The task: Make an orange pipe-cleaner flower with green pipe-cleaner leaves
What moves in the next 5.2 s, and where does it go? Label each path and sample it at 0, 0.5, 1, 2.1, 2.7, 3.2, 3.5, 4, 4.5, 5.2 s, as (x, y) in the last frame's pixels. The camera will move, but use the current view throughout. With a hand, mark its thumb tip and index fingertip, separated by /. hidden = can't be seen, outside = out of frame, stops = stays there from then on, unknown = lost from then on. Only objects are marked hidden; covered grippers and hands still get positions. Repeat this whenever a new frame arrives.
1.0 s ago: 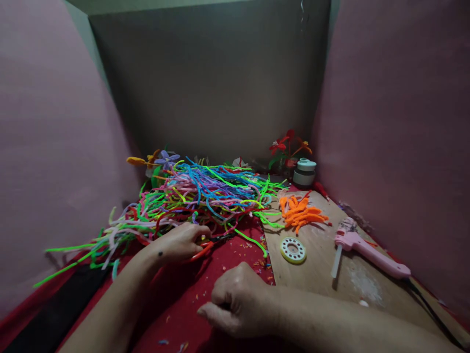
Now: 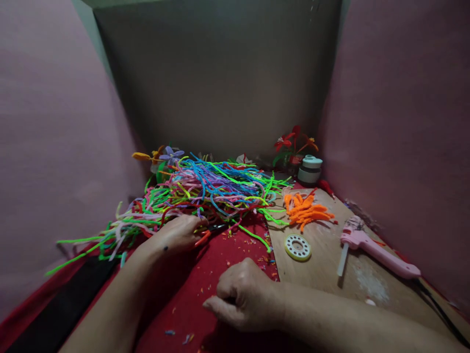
yellow and orange scissors: (203, 236) (206, 242) (215, 252) (206, 250) stops
left hand: (206, 237)/(208, 236) (208, 239)/(208, 232) (217, 240)/(219, 236) (140, 209)/(154, 207) (128, 191)/(133, 189) (100, 177)/(99, 177) (134, 189)/(138, 184) (130, 201)/(134, 187) (142, 221)/(142, 224) (124, 206)/(127, 206)
right hand: (209, 308)/(234, 315) (237, 247)/(238, 248) (249, 228)/(247, 229) (235, 240)/(237, 246) (232, 246)/(236, 253) (233, 248)/(237, 254) stops

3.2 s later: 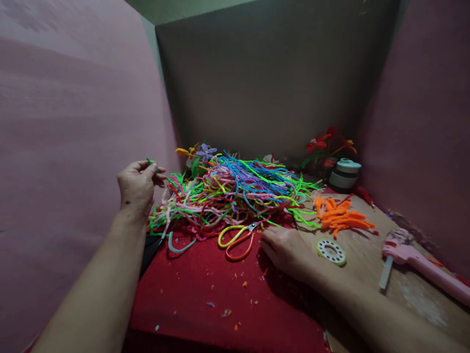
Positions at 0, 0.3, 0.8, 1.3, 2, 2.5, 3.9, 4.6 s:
green pipe cleaner: hidden hidden hidden hidden (174, 192) (162, 185) (256, 197) (296, 193)
left hand: (159, 166)/(158, 166) (183, 177)/(186, 174) (178, 188)/(180, 177) (185, 206)/(184, 209) (173, 192)/(175, 192) (138, 183)/(134, 183) (250, 191)/(242, 191) (250, 215)/(248, 219)
right hand: (264, 240)/(267, 247) (263, 240)/(266, 248) (264, 241)/(267, 248) (264, 240)/(267, 249) (264, 242)/(267, 250) (263, 241)/(266, 250) (271, 217)/(262, 219) (300, 196)/(307, 193)

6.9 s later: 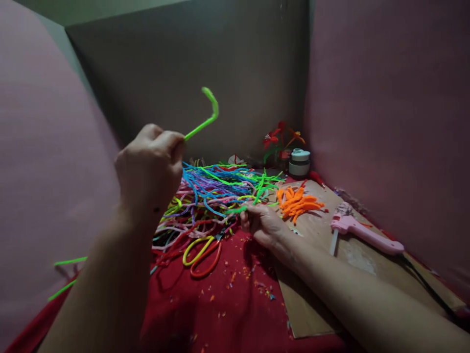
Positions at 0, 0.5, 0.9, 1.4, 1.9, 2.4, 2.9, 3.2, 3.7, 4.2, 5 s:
green pipe cleaner: (244, 209) (230, 247) (227, 253) (226, 255) (228, 260) (233, 228) (237, 214) (235, 215) (243, 205) (249, 198) (273, 255)
lime green pipe cleaner: (192, 133) (222, 170) hidden hidden hidden hidden hidden hidden hidden hidden hidden
left hand: (182, 143)/(188, 143) (224, 179)/(225, 166) (223, 192)/(228, 175) (220, 178)/(221, 175) (222, 179)/(223, 176) (228, 192)/(230, 190) (235, 218)/(238, 216) (224, 214)/(229, 218) (204, 209)/(207, 211) (231, 198)/(238, 198) (226, 198)/(232, 196)
right hand: (243, 205)/(246, 208) (223, 238)/(224, 238) (221, 245)/(220, 246) (221, 247)/(219, 247) (227, 251)/(219, 251) (229, 220)/(231, 226) (234, 218)/(239, 222) (247, 202)/(250, 205) (252, 208)/(249, 214) (245, 212)/(246, 211) (287, 277)/(295, 279)

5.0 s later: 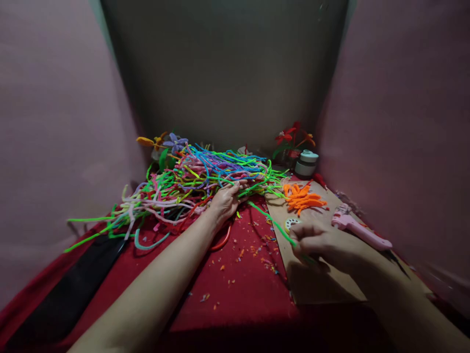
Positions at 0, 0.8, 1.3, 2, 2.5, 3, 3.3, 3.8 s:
green pipe cleaner: (285, 234) (274, 215) (254, 193) (258, 198) (253, 194) (268, 260) (265, 257) (244, 189)
green pipe cleaner: (246, 192) (238, 188) (233, 185) (247, 190) (264, 190) (243, 178) (211, 202) (211, 202)
left hand: (241, 182)/(246, 182) (254, 187)/(257, 187) (246, 182)/(253, 184) (256, 193)/(260, 190) (253, 192)/(254, 196) (272, 252)/(275, 253) (271, 255)/(273, 254) (243, 186)/(243, 193)
right hand: (296, 253)/(304, 255) (279, 224)/(280, 220) (254, 195)/(255, 196) (258, 200)/(259, 198) (261, 197)/(263, 196) (251, 175)/(252, 175) (227, 179)/(224, 177) (246, 196)/(243, 198)

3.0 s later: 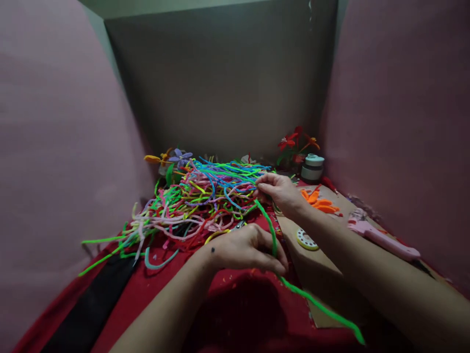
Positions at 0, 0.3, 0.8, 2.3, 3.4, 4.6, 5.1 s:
green pipe cleaner: (283, 278) (279, 276) (251, 201) (259, 207) (262, 202) (265, 194) (264, 202)
green pipe cleaner: (250, 190) (219, 216) (219, 216) (219, 216) (219, 216) hidden hidden
green pipe cleaner: hidden hidden hidden (152, 190) (144, 194) (217, 195) (246, 206)
left hand: (286, 270)/(289, 270) (286, 274)/(288, 272) (250, 199)/(250, 206) (151, 177)/(151, 177) (146, 180)/(145, 183) (208, 167)/(202, 174) (242, 193)/(241, 195)
right hand: (257, 186)/(258, 185) (233, 191)/(230, 189) (253, 209)/(251, 210) (252, 211)/(254, 213) (251, 212)/(253, 214) (271, 194)/(274, 196) (264, 200)/(262, 199)

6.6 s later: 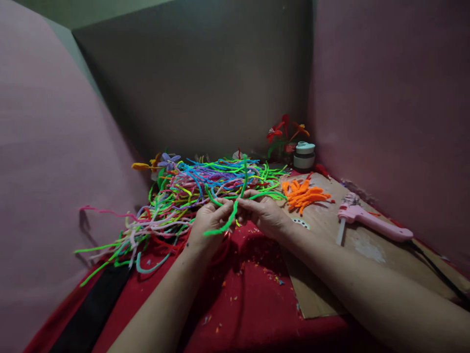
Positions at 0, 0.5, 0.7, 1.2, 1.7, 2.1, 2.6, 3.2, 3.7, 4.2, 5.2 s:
green pipe cleaner: (238, 200) (238, 223) (239, 224) (239, 213) (235, 218) (229, 223) (229, 214) (220, 218) (232, 203) (222, 209) (207, 204)
green pipe cleaner: (225, 204) (233, 214) (233, 213) (229, 207) (229, 216) (226, 221) (226, 213) (218, 216) (229, 202) (220, 207) (205, 202)
left hand: (234, 202)/(234, 207) (223, 198)/(225, 197) (227, 197)/(230, 198) (215, 194)/(216, 197) (216, 193)/(218, 202) (210, 191)/(212, 199) (205, 189)/(207, 195) (203, 187)/(207, 195) (235, 206)/(234, 210) (222, 197)/(219, 200) (206, 193)/(203, 194)
right hand: (240, 201)/(241, 203) (238, 220)/(243, 215) (238, 222)/(243, 215) (241, 213)/(240, 205) (236, 216)/(235, 212) (229, 226)/(225, 234) (230, 212)/(234, 220) (224, 221)/(225, 230) (232, 205)/(235, 218) (224, 223)/(223, 233) (225, 226)/(222, 231)

